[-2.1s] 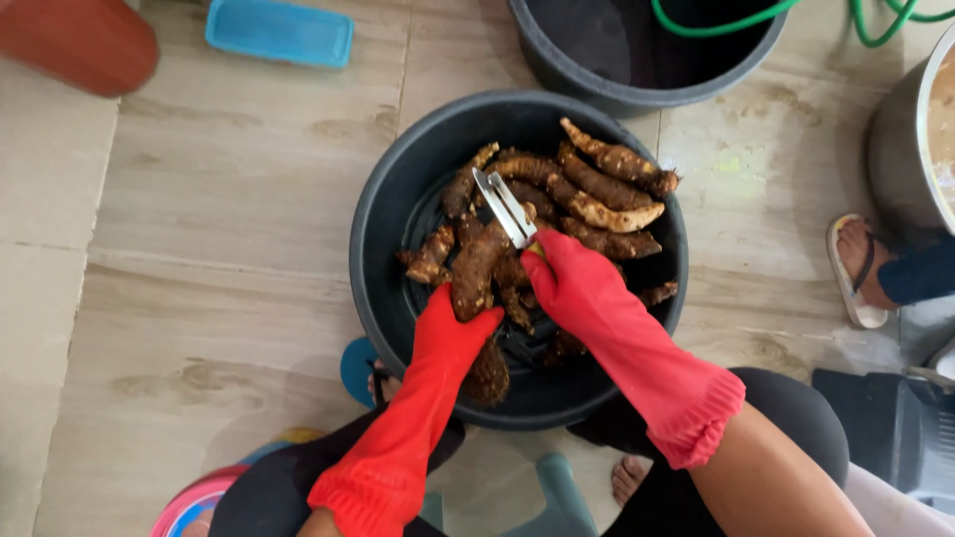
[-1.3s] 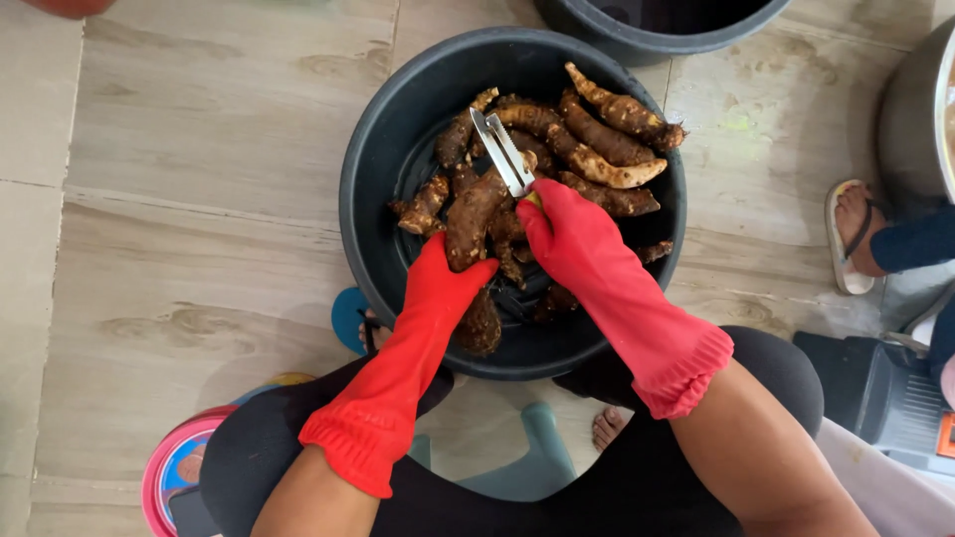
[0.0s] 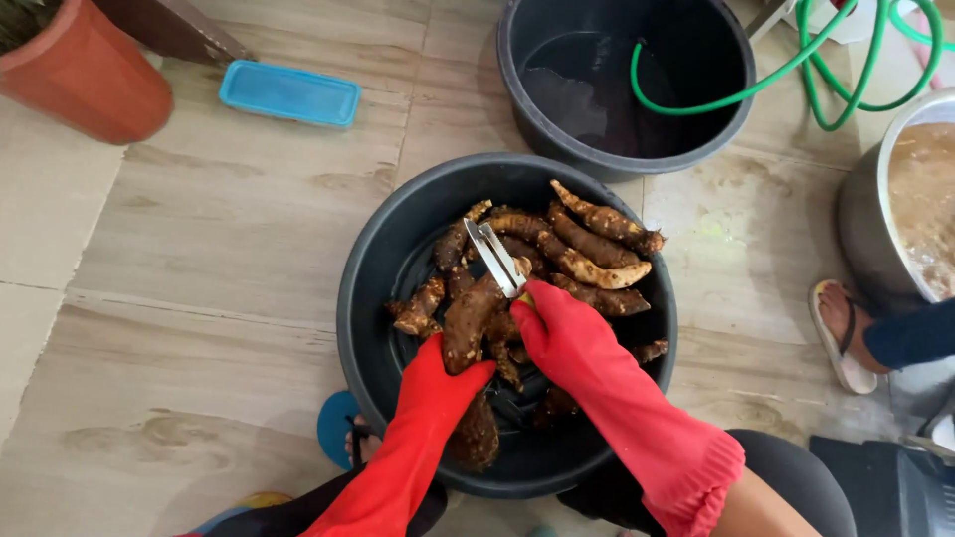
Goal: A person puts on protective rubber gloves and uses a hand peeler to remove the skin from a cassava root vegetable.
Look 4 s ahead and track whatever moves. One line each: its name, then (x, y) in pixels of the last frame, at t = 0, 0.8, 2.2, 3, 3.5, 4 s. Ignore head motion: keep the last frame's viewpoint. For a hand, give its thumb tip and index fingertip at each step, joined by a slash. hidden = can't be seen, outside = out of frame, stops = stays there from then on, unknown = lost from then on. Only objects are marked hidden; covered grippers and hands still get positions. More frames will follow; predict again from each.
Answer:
metal peeler with yellow handle: (510, 283) (511, 279) (515, 280) (522, 279) (558, 264) (676, 356)
left hand: (491, 361)/(464, 340) (496, 360)/(455, 334) (499, 358)/(460, 334) (503, 342)/(457, 322) (496, 355)/(449, 333) (500, 351)/(460, 333)
right hand: (520, 307)/(524, 301) (512, 307)/(525, 290) (517, 306)/(530, 284) (520, 316)/(532, 287) (543, 297)/(566, 282) (657, 340)/(663, 364)

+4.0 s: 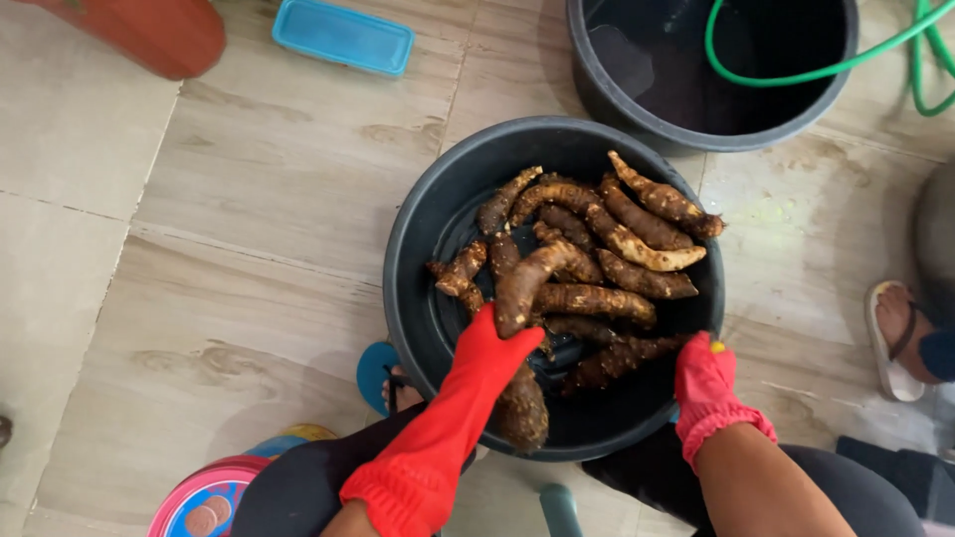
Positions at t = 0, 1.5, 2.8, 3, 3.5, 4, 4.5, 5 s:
long curved cassava root: (513, 318) (582, 241) (412, 296) (428, 300) (424, 301) (419, 307) (424, 298) (420, 292)
metal peeler with yellow handle: (716, 346) (682, 317) (815, 289) (801, 291) (797, 266) (738, 278) (737, 288) (733, 287)
dark plastic basin of cassava roots: (554, 288) (617, 216) (632, 236) (628, 231) (573, 239) (581, 241) stops
left hand: (547, 330)/(505, 306) (645, 250)/(554, 228) (456, 289)/(387, 285) (477, 287)/(410, 277) (470, 289)/(403, 283) (465, 303)/(405, 292) (456, 312)/(402, 297) (454, 334)/(405, 317)
right hand: (700, 329)/(701, 353) (622, 364)/(604, 357) (794, 293)/(783, 301) (783, 292)/(773, 298) (778, 252)/(769, 269) (710, 267)/(716, 276) (716, 274)/(715, 286) (709, 273)/(709, 281)

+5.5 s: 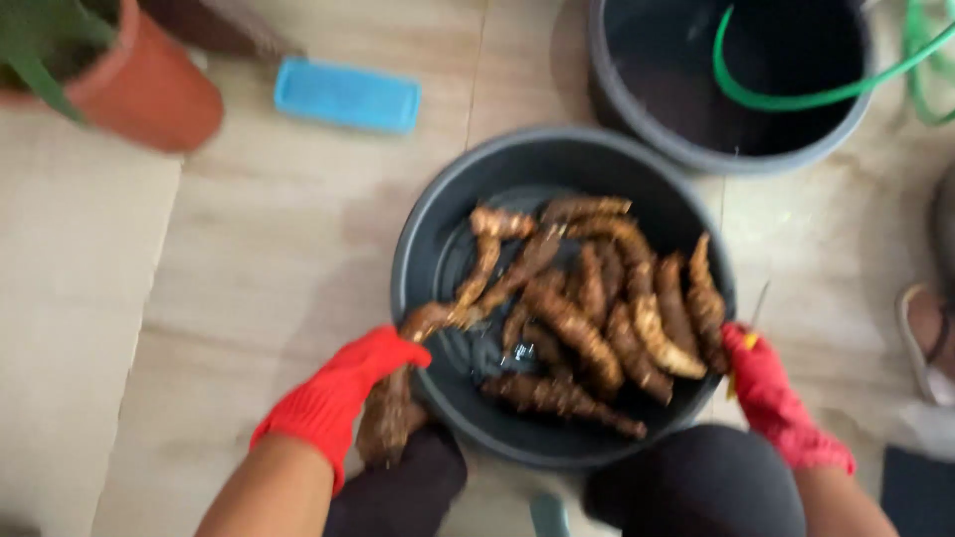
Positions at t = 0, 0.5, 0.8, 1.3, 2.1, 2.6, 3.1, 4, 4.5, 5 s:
long curved cassava root: (403, 365) (381, 329) (387, 307) (375, 314) (351, 262) (362, 276) (394, 301) (465, 375) (469, 365) (477, 363)
metal peeler with yellow handle: (751, 337) (763, 350) (797, 379) (549, 392) (510, 412) (490, 342) (512, 279) (545, 338) (519, 314) (568, 312)
dark plastic basin of cassava roots: (563, 298) (548, 287) (545, 287) (545, 287) (582, 280) (570, 287) stops
left hand: (428, 371)/(399, 350) (401, 338)/(385, 319) (393, 328)/(385, 290) (414, 335)/(389, 274) (382, 273)/(355, 219) (392, 285)/(377, 230) (414, 257)/(432, 238) (431, 341)/(481, 366) (458, 337)/(484, 355) (484, 347)/(488, 334)
right hand: (719, 325)/(729, 325) (738, 332)/(740, 331) (767, 364)/(768, 352) (511, 380)/(511, 381) (489, 435)/(499, 424) (471, 371)/(508, 348) (510, 310)/(523, 295) (544, 370)/(553, 350) (519, 334)/(537, 313) (541, 331)/(569, 317)

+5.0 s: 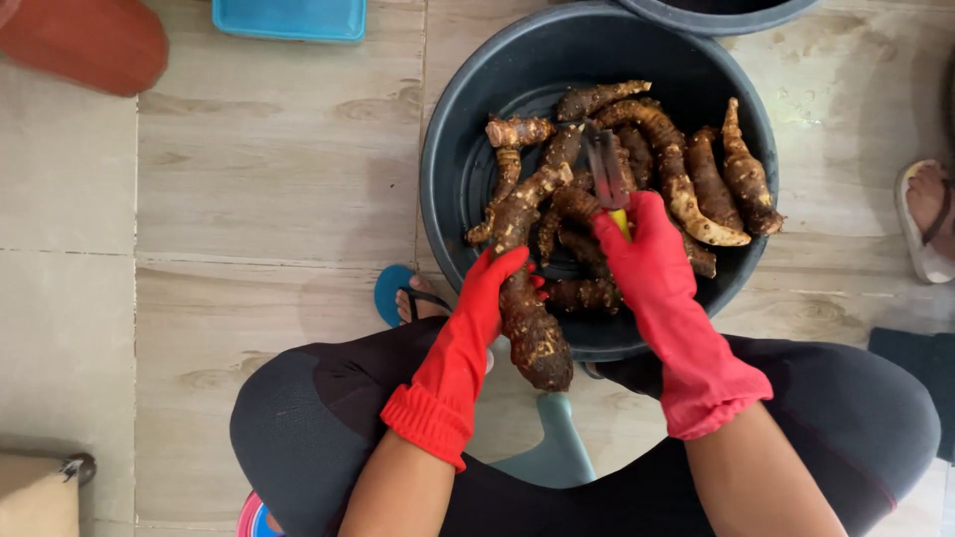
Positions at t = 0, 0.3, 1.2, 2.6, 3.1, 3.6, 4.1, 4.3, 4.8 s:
long curved cassava root: (515, 272) (518, 269) (534, 283) (525, 272) (531, 270) (509, 259) (518, 251) (521, 240) (512, 240)
metal peeler with yellow handle: (615, 200) (590, 212) (588, 219) (558, 206) (617, 212) (592, 186) (557, 195) (608, 182) (591, 177)
left hand: (525, 251)/(519, 242) (526, 249)/(522, 242) (543, 265)/(559, 285) (551, 290)/(541, 269) (559, 305)/(539, 269) (531, 280)/(500, 238) (537, 277)/(508, 227) (541, 282)/(507, 226) (530, 270)/(501, 223)
right hand: (590, 221)/(613, 206) (578, 222)/(588, 197) (589, 230)/(595, 213) (562, 229)/(573, 217) (608, 219)/(616, 225) (582, 210)/(592, 216) (570, 215)/(574, 202) (606, 200)/(607, 198) (590, 202)/(596, 194)

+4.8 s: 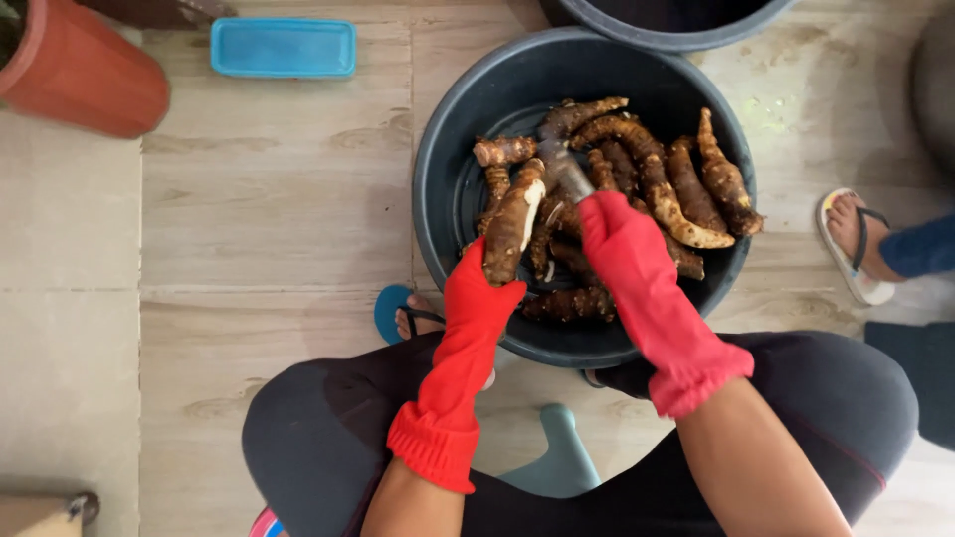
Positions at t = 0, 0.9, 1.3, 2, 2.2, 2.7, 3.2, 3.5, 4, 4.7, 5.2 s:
long curved cassava root: (506, 251) (506, 260) (522, 257) (514, 246) (508, 259) (522, 267) (502, 258) (487, 250) (492, 251) (508, 254) (500, 260)
metal peeler with yellow handle: (576, 185) (549, 212) (586, 189) (596, 180) (541, 214) (524, 217) (524, 233) (531, 270) (529, 271) (511, 273) (518, 270)
left hand: (524, 278)/(494, 235) (507, 286)/(491, 235) (509, 288)/(504, 235) (533, 284)/(500, 233) (533, 253)/(502, 227) (536, 271)/(508, 228) (518, 264)/(489, 222) (455, 232)/(491, 221) (473, 235)/(505, 234) (498, 250)/(485, 246) (497, 228)/(513, 239)
right hand: (576, 208)/(583, 201) (553, 236)/(566, 227) (589, 210)/(599, 200) (596, 201)/(603, 201) (552, 224)/(547, 220) (539, 235)/(537, 222) (534, 256)/(532, 241) (541, 289)/(540, 265) (544, 290)/(552, 274) (528, 286)/(529, 265) (531, 283)/(531, 269)

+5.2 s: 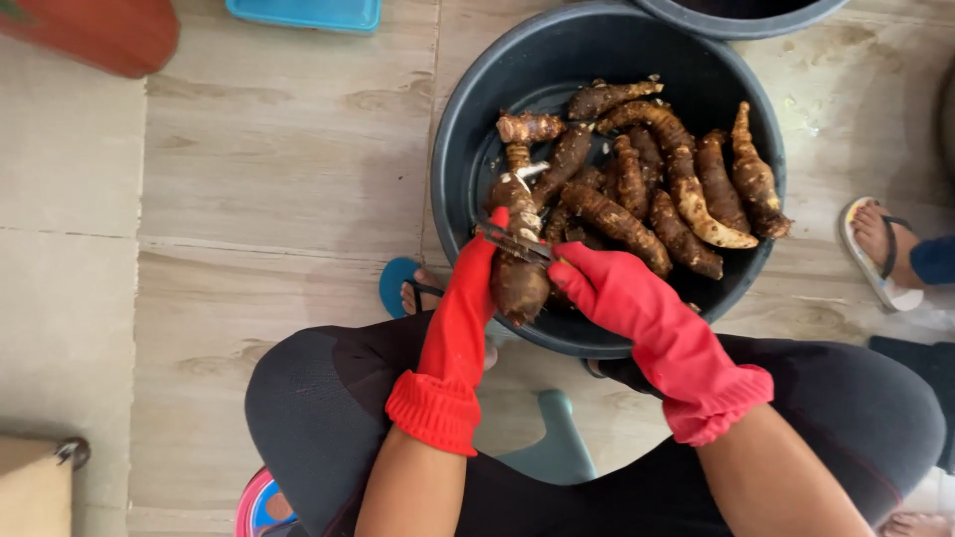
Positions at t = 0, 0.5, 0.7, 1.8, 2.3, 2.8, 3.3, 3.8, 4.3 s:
long curved cassava root: (518, 243) (511, 232) (526, 244) (536, 243) (514, 237) (526, 240) (546, 256) (532, 240) (538, 257)
metal peeler with yellow handle: (537, 255) (545, 264) (554, 238) (563, 231) (536, 258) (546, 237) (602, 198) (554, 237) (588, 192)
left hand: (521, 209)/(532, 222) (486, 208)/(529, 226) (528, 206)/(531, 223) (535, 229)/(532, 226) (508, 223)/(524, 239) (507, 210)/(536, 230) (539, 233)/(560, 259) (521, 214)/(544, 231) (508, 225)/(554, 263)
right hand: (550, 270)/(550, 255) (554, 283)/(565, 273) (555, 256)/(567, 247) (553, 253)/(569, 253) (547, 271)/(564, 270) (561, 258)/(567, 241) (573, 234)/(579, 229) (570, 236)/(577, 236) (579, 224)/(583, 215)

